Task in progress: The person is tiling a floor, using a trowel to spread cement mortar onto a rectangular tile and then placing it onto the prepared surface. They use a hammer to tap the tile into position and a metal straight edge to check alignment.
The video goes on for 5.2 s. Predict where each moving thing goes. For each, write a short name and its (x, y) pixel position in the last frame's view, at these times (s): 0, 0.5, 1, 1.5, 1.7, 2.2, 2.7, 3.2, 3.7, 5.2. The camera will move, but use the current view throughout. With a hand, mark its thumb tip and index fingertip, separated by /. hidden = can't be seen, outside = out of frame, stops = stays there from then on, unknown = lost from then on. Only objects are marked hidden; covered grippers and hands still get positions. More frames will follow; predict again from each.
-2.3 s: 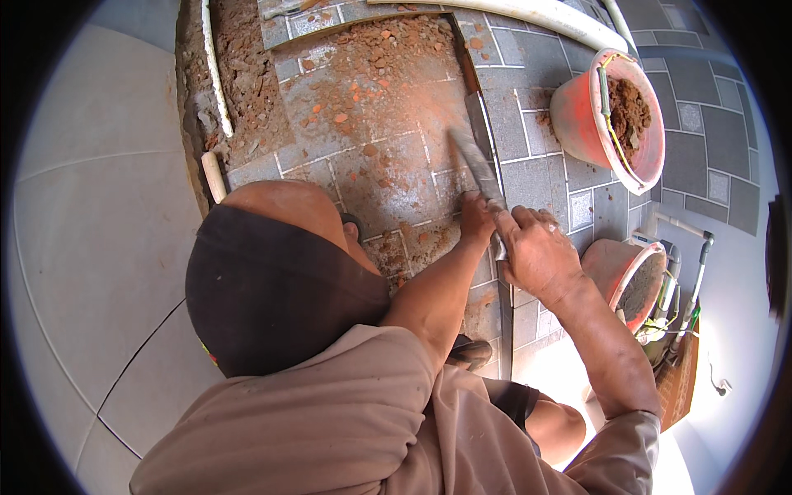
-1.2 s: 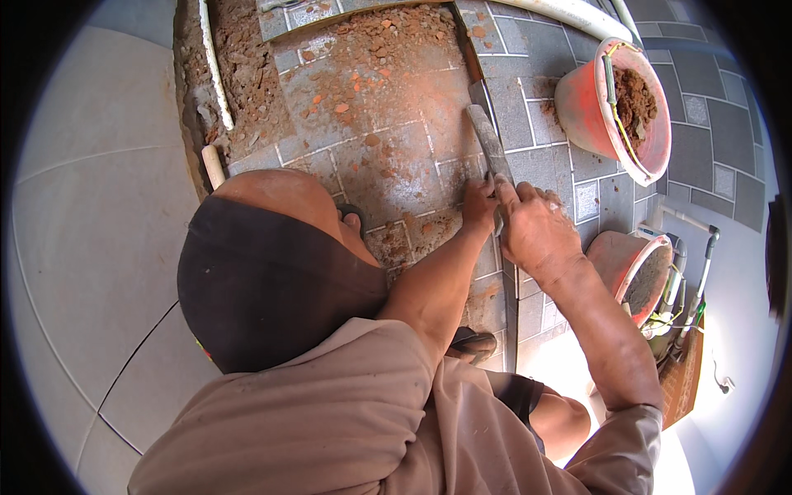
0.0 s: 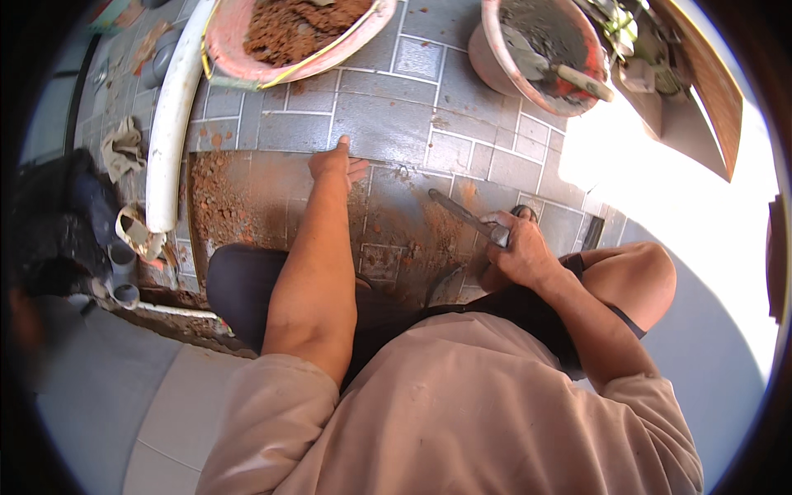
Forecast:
wooden-handled hammer: (470, 218) (463, 213) (454, 213) (448, 214) (448, 209) (434, 205) (458, 208) (466, 214) (461, 212) (471, 234)
right hand: (493, 246)/(487, 224) (488, 258)/(477, 232) (470, 257)/(463, 229) (469, 259)/(457, 230) (468, 260)/(456, 228) (462, 252)/(448, 223) (480, 260)/(467, 230) (485, 260)/(472, 232) (486, 253)/(477, 227) (491, 244)/(488, 229)

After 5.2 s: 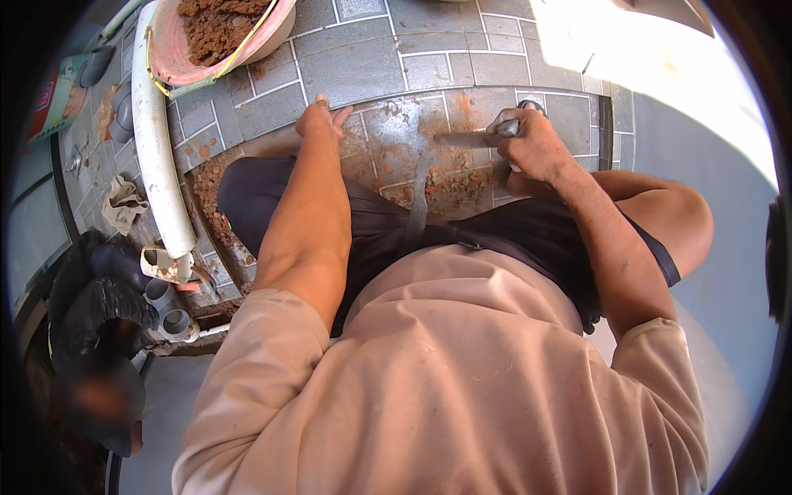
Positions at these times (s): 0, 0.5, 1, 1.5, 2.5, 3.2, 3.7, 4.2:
wooden-handled hammer: (476, 139) (465, 143) (456, 134) (423, 139) (405, 147) (465, 150) (465, 135) (465, 114)
left hand: (324, 96)/(325, 106) (324, 97)/(324, 107) (326, 95)/(323, 106) (319, 96)/(317, 108) (323, 97)/(320, 108) (346, 86)/(348, 94) stops
right hand: (500, 141)/(492, 128) (498, 145)/(486, 128) (481, 159)/(468, 135) (475, 165)/(442, 145) (462, 158)/(425, 139) (510, 158)/(482, 138) (515, 150)/(485, 126) (508, 143)/(480, 123)

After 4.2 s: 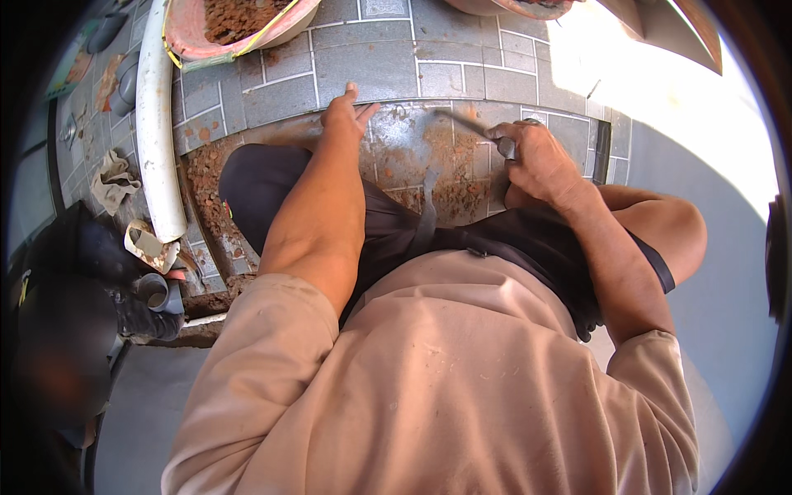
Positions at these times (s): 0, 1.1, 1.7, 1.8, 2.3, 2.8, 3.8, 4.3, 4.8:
wooden-handled hammer: (478, 127) (744, 189) (614, 203) (601, 198) (597, 181) (601, 188) (586, 176) hidden hidden
left hand: (353, 85)/(354, 93) (347, 82)/(353, 85) (341, 82)/(347, 98) (355, 90)/(351, 112) (404, 91)/(394, 63) (444, 69)/(441, 62) (453, 68)/(497, 39) (445, 63)/(489, 32) (446, 62)/(492, 32)
right hand: (516, 159)/(491, 138) (754, 234)/(758, 221) (618, 210)/(620, 201) (605, 206)/(607, 198) (609, 200)/(610, 193) (609, 197)/(611, 194) (613, 208)/(615, 210) (551, 208)/(550, 208) (509, 223)/(502, 220)

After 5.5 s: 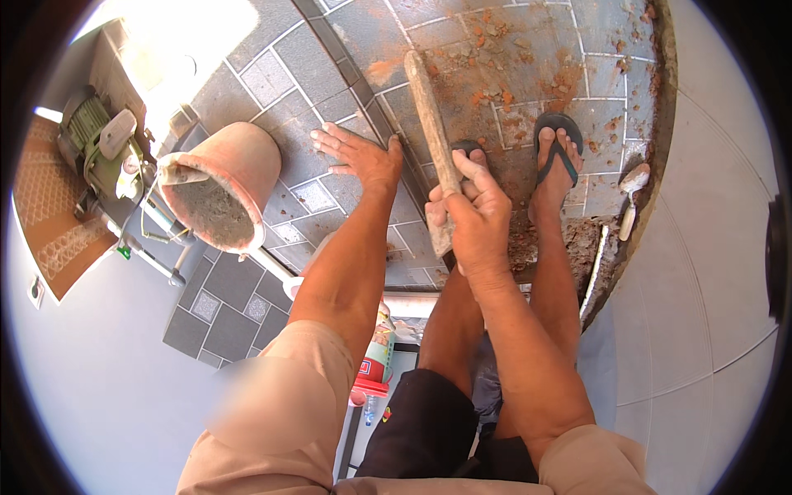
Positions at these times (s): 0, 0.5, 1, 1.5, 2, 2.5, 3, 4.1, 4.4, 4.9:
wooden-handled hammer: (434, 146) (415, 153) (422, 146) (408, 155) (416, 146) (445, 150) (459, 256) (444, 248) (464, 252) (455, 251)
left hand: (398, 140)/(325, 127) (392, 135)/(326, 129) (393, 133)/(326, 127) (394, 132)/(326, 128) (394, 133)/(326, 128) (397, 133)/(327, 124) (397, 132)/(324, 124) (395, 128)/(324, 121) (399, 141)/(382, 126) (410, 200)/(414, 186)
right hand: (451, 190)/(452, 161) (433, 190)/(429, 167) (437, 186)/(432, 162) (438, 186)/(431, 161) (440, 184)/(434, 158) (456, 185)/(460, 156) (460, 299)/(470, 265) (456, 286)/(461, 259) (467, 297)/(473, 273) (460, 291)/(468, 267)

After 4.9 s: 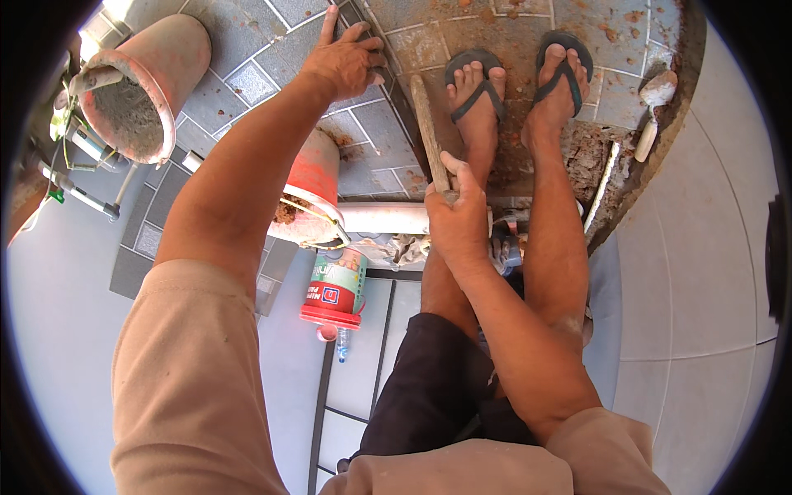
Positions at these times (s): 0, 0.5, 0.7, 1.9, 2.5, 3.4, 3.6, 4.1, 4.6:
wooden-handled hammer: (431, 142) (420, 145) (421, 150) (422, 145) (426, 147) outside stops
small rounded trowel with pale wooden handle: (652, 109) (652, 109) (652, 109) (652, 109) (652, 109) (652, 109) (655, 91) (656, 103) (657, 4)
left hand: (372, 79)/(378, 65) (373, 80)/(379, 64) (373, 80)/(379, 64) (380, 79)/(382, 65) (380, 78)/(382, 65) (354, 21)/(291, 2) (354, 21)/(291, 2) (354, 22)/(290, 3) (356, 50)/(301, 1)
right hand: (436, 187)/(447, 157) (424, 191)/(436, 165) (423, 192)/(436, 166) (434, 194)/(446, 166) (440, 195)/(449, 165) outside (627, 71)/(652, 76) (632, 104)/(638, 112) (617, 26)/(647, 28)

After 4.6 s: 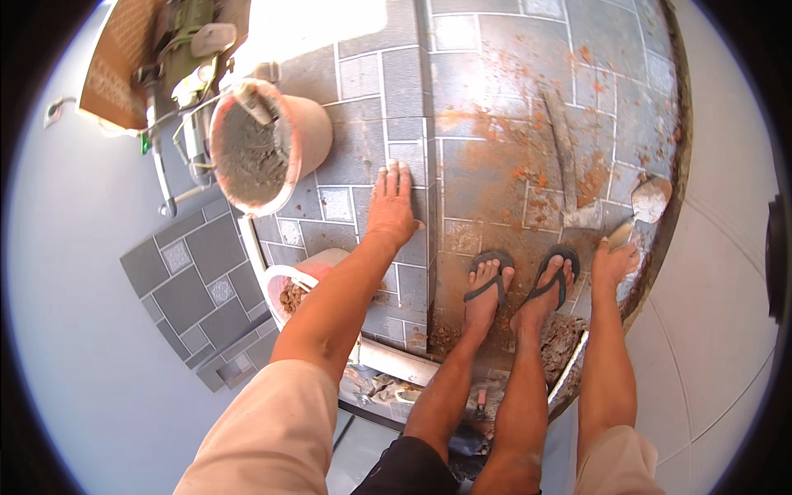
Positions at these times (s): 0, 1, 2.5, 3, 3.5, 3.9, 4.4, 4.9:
pointed mortar-covered trowel: (256, 105) (265, 141) (391, 199) (474, 257) (466, 254) (464, 251) (458, 310) (463, 326)
left hand: (421, 221)/(403, 164) (431, 188)/(422, 156) (273, 208)/(293, 195) (431, 249)/(412, 245) (429, 249)/(409, 244) (429, 253)/(409, 243) (426, 253)/(409, 243) (434, 269)/(418, 268)
right hand: (604, 236)/(627, 234) (258, 132)/(248, 127) (410, 237)/(422, 228) (489, 286)/(494, 273) (493, 272)/(488, 260) (494, 266)/(491, 254) (488, 324)/(483, 317) (491, 337)/(486, 330)

